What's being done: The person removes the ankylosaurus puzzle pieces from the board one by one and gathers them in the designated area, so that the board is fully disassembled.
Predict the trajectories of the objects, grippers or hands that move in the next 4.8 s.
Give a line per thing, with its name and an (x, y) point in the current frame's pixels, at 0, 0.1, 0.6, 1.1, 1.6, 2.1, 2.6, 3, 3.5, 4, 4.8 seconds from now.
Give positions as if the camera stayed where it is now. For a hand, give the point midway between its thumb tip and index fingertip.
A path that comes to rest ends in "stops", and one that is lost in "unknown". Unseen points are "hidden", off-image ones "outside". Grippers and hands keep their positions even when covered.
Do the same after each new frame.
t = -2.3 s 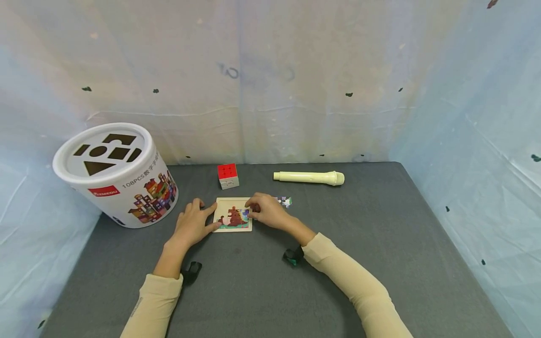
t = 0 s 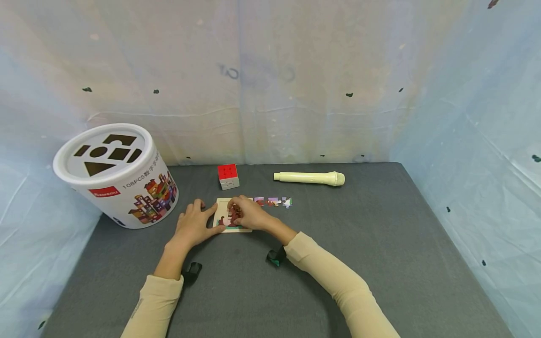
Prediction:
red-brown puzzle piece: (234, 213) (234, 213) (234, 213) (235, 212) (235, 212) (236, 210) (236, 209) (237, 208) (246, 204) (262, 204) (273, 208)
right hand: (227, 217) (227, 217) (227, 213) (228, 212) (229, 211) (230, 209) (231, 208) (231, 206) (240, 202) (259, 205) (267, 211)

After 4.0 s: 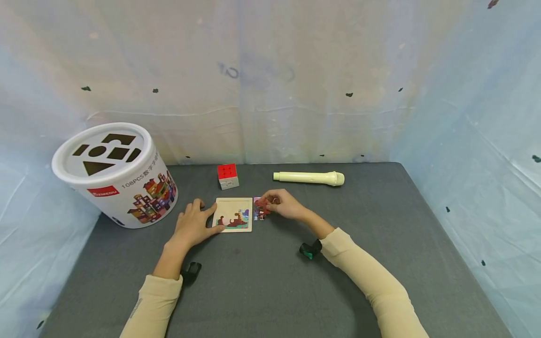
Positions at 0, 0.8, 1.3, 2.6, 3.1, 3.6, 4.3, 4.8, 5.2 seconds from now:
red-brown puzzle piece: (261, 204) (272, 208) (273, 210) (273, 214) stops
right hand: (259, 205) (267, 210) (265, 213) (265, 216) stops

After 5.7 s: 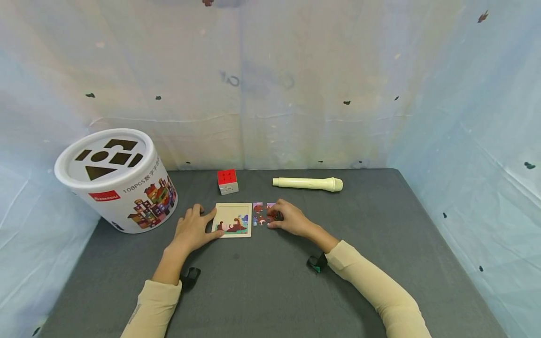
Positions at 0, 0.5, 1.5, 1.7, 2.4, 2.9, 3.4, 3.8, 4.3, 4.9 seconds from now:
purple and blue puzzle piece: (244, 220) (244, 220) (244, 220) (244, 220) (245, 219) (244, 218) (245, 218) (248, 213) (269, 211) (284, 214)
right hand: (264, 221) (250, 219) (237, 223) (236, 222) (236, 221) (235, 220) (234, 221) (238, 215) (258, 213) (278, 217)

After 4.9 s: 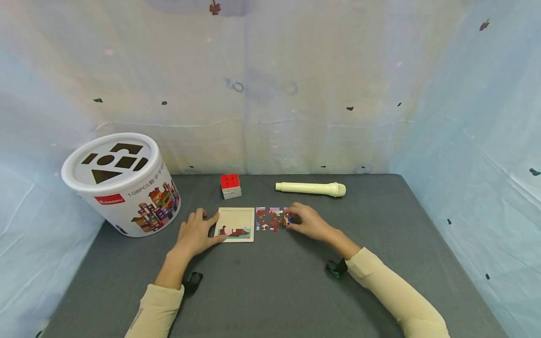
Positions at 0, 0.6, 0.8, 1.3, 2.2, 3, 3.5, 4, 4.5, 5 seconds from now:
right hand: (281, 222) (283, 227) (283, 228) (283, 228) (283, 229) (275, 227) (237, 227) (223, 233) (218, 233) (219, 233)

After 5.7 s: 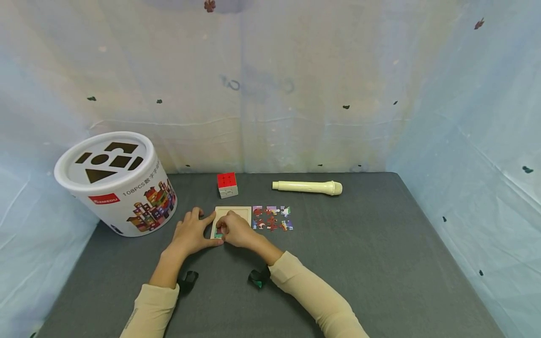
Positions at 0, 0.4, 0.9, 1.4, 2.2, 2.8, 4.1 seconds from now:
teal and pink corner puzzle piece: (220, 232) (220, 231) (221, 228) (222, 228) (223, 227) (238, 227) (259, 237)
right hand: (215, 234) (216, 233) (215, 228) (215, 226) (217, 225) (231, 222) (251, 237)

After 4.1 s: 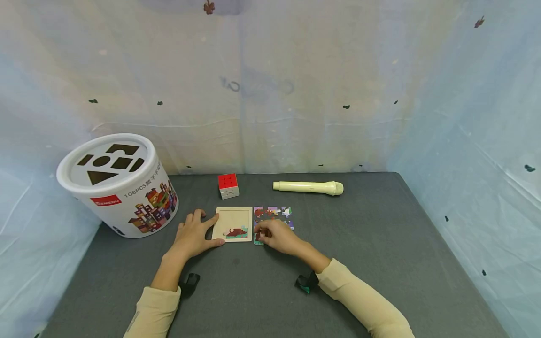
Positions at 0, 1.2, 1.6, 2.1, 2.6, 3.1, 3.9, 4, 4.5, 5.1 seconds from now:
right hand: (252, 238) (252, 239) (253, 240) (253, 240) (253, 241) (253, 241) (245, 234) (241, 233) (225, 234) (225, 236)

